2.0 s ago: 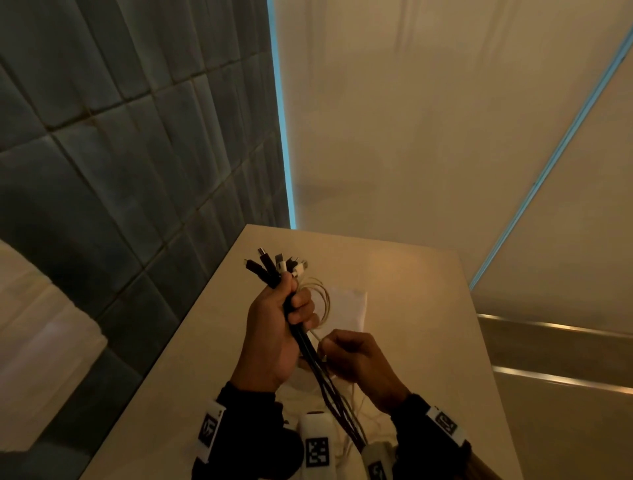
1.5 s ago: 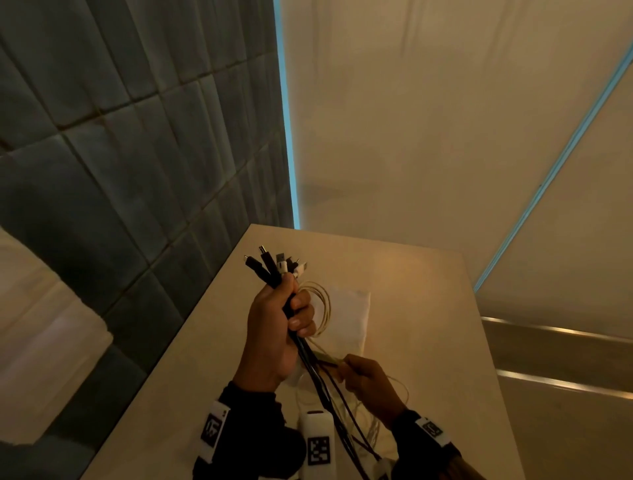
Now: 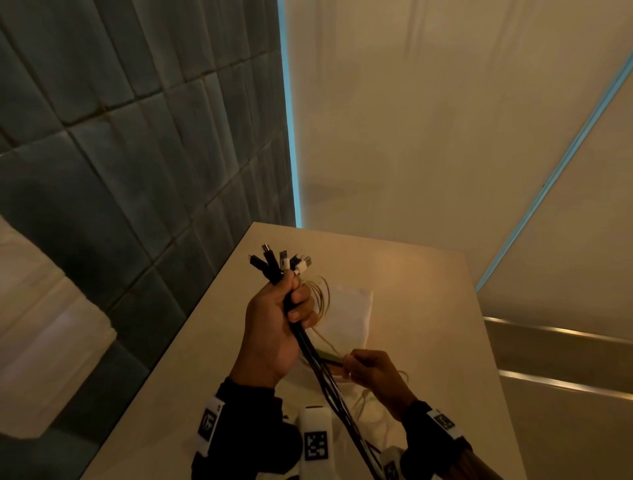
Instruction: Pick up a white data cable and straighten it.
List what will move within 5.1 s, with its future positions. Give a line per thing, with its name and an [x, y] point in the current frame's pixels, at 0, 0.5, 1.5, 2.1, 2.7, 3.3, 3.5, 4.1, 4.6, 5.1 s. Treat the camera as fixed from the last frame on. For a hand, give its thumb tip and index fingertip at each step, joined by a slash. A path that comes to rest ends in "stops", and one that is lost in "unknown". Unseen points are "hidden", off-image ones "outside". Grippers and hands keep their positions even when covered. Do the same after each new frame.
bundle of black and white data cables: [295, 322] [283, 323] [291, 323] [285, 326] [301, 321] [293, 317] [288, 321] [302, 321] [298, 329] [295, 335]
white data cable: [324, 336] [318, 343] [321, 338] [327, 325] [322, 318] [324, 337] [318, 339] [323, 313] [320, 326] [314, 330]
left hand: [290, 272]/[294, 287] [278, 274]/[282, 290] [284, 271]/[286, 285] [280, 278]/[284, 288] [292, 274]/[304, 283] [289, 269]/[291, 287] [284, 273]/[286, 286] [297, 276]/[315, 290] [291, 284]/[294, 298] [287, 292]/[292, 302]
right hand: [342, 355]/[347, 377] [346, 362]/[347, 377] [344, 354]/[346, 375] [351, 324]/[349, 334] [334, 334]/[330, 342] [342, 365]/[346, 387] [345, 362]/[347, 380] [333, 323]/[328, 340] [333, 344]/[342, 371] [335, 354]/[341, 377]

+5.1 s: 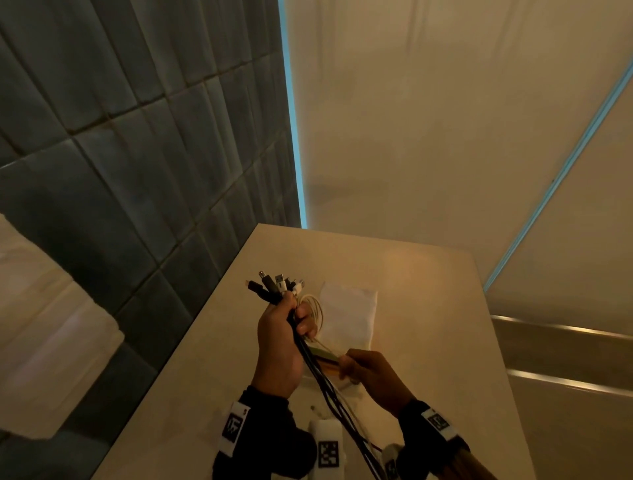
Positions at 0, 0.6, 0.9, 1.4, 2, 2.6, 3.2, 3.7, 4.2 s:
bundle of black and white data cables: [298, 336] [281, 342] [297, 343] [340, 329] [313, 338] [319, 335] [288, 342] [313, 339] [312, 340]
white data cable: [316, 332] [343, 346] [375, 337] [379, 351] [362, 351] [356, 342] [377, 337] [349, 337] [360, 325]
left hand: [289, 294]/[294, 304] [270, 294]/[275, 304] [301, 291]/[309, 301] [367, 318]/[366, 313] [336, 306]/[336, 301] [344, 311]/[345, 306] [307, 301]/[300, 304] [342, 303]/[338, 307] [340, 307]/[339, 316]
right hand: [338, 356]/[345, 379] [395, 353]/[395, 350] [405, 328]/[407, 331] [369, 297]/[369, 305] [398, 299]/[401, 317] [352, 320]/[354, 331] [466, 340]/[465, 345] [358, 336]/[357, 341] [374, 327]/[375, 342]

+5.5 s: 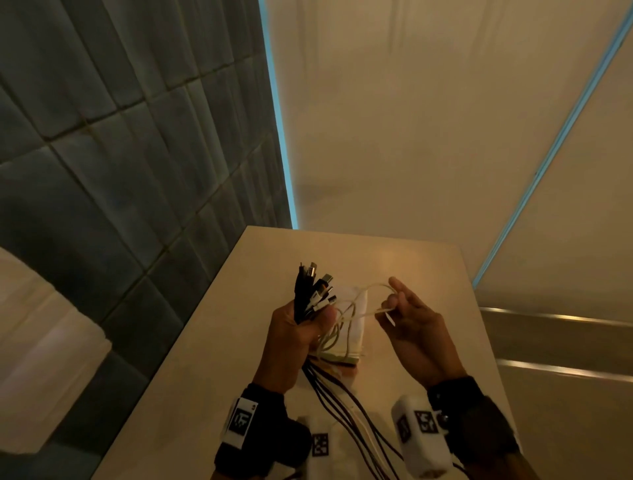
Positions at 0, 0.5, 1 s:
bundle of black and white data cables: [308, 336] [312, 339] [273, 333]
white data cable: [354, 312] [360, 332] [395, 370]
left hand: [330, 310]/[335, 304] [333, 312]/[336, 310] [281, 285]/[291, 288]
right hand: [397, 298]/[388, 280] [400, 320]/[392, 337] [479, 353]/[478, 350]

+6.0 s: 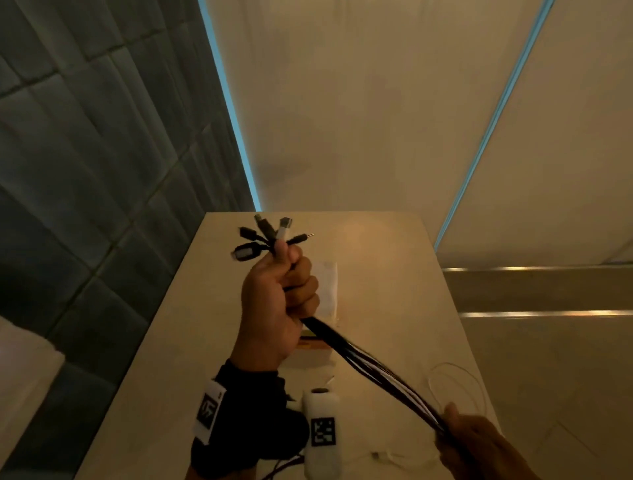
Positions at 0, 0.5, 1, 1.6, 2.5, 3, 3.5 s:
bundle of black and white data cables: hidden hidden hidden [270, 330] [303, 304] [279, 307] [274, 303]
white data cable: [457, 391] [457, 391] [457, 391] [446, 395] [347, 331] [350, 320] [405, 325]

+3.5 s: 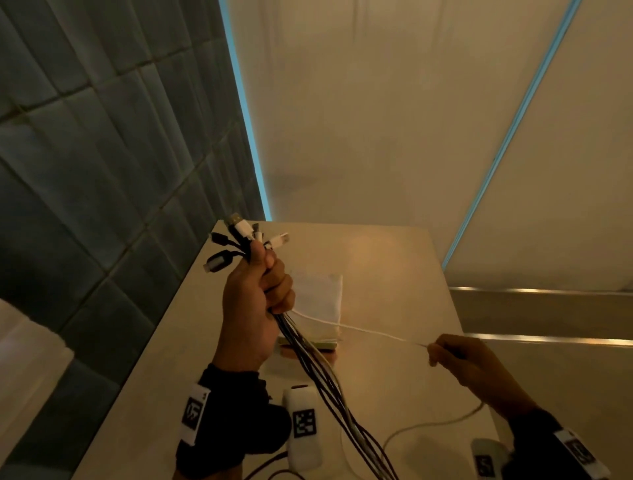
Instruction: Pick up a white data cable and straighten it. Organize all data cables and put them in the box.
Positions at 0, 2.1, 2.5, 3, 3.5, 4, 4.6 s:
bundle of black and white data cables: [278, 312] [355, 273] [307, 243] [386, 285] [305, 304] [358, 316] [353, 324]
left hand: [257, 243]/[270, 267] [352, 196]/[360, 220] [284, 164]/[295, 178] [382, 222]/[404, 243] [307, 230]/[316, 247] [379, 308]/[389, 337] [373, 316]/[364, 337]

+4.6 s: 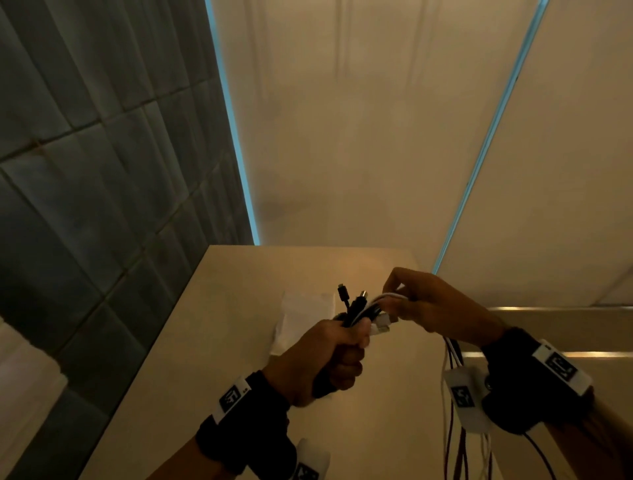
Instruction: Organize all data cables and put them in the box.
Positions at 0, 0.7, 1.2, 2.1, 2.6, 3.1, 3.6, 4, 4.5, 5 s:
bundle of black and white data cables: [351, 332] [331, 308] [305, 285] [297, 278] [323, 316] [330, 319] [310, 305] [323, 307] [305, 282] [305, 274]
left hand: [369, 323]/[362, 343] [335, 266]/[338, 306] [304, 238]/[305, 265] [290, 213]/[299, 243] [346, 284]/[363, 298] [362, 308]/[367, 308] [331, 264]/[320, 296] [317, 255]/[334, 293] [312, 247]/[315, 259] [321, 239]/[323, 235]
right hand: [380, 300]/[386, 303] [358, 308]/[351, 283] [356, 348]/[355, 358] [369, 342]/[376, 384] [388, 281]/[396, 298] [356, 269]/[362, 282] [385, 282]/[385, 308] [350, 289]/[336, 273] [316, 310]/[327, 306] [366, 315]/[350, 303]

